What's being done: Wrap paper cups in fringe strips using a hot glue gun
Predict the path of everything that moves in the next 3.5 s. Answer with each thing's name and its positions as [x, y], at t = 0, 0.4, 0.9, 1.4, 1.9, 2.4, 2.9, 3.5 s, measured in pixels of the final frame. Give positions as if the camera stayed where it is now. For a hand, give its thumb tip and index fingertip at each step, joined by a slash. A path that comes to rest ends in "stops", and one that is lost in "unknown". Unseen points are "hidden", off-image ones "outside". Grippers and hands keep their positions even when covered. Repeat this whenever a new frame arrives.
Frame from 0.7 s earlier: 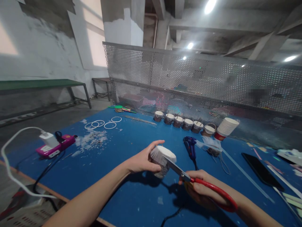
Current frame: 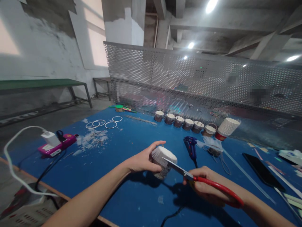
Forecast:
paper cup wrapped in gray fringe: [164, 161] [164, 164] [163, 166] [163, 166] [162, 167] [161, 170] [162, 157] [157, 145]
red-handled scissors: [197, 179] [198, 178] [200, 179] [197, 179] [197, 178] [199, 179] [188, 169] [177, 159]
left hand: [162, 171]/[165, 144] [162, 174]/[167, 146] [161, 177]/[168, 148] [161, 178]/[168, 148] [161, 179]/[169, 150] [160, 179]/[169, 154] [161, 165]/[164, 142] [161, 153]/[154, 139]
right hand: [193, 185]/[186, 187] [196, 186]/[190, 191] [199, 189]/[197, 195] [196, 185]/[190, 192] [195, 186]/[193, 194] [197, 192]/[211, 196] unknown

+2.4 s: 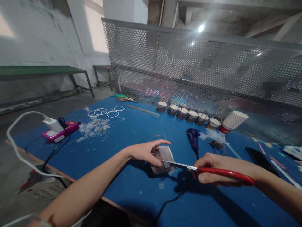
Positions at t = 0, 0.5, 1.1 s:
paper cup wrapped in gray fringe: [163, 159] [163, 147] [159, 136]
red-handled scissors: [201, 170] [190, 160] [179, 150]
left hand: [162, 168]/[171, 145] [163, 155]/[166, 132] [163, 144]/[156, 129]

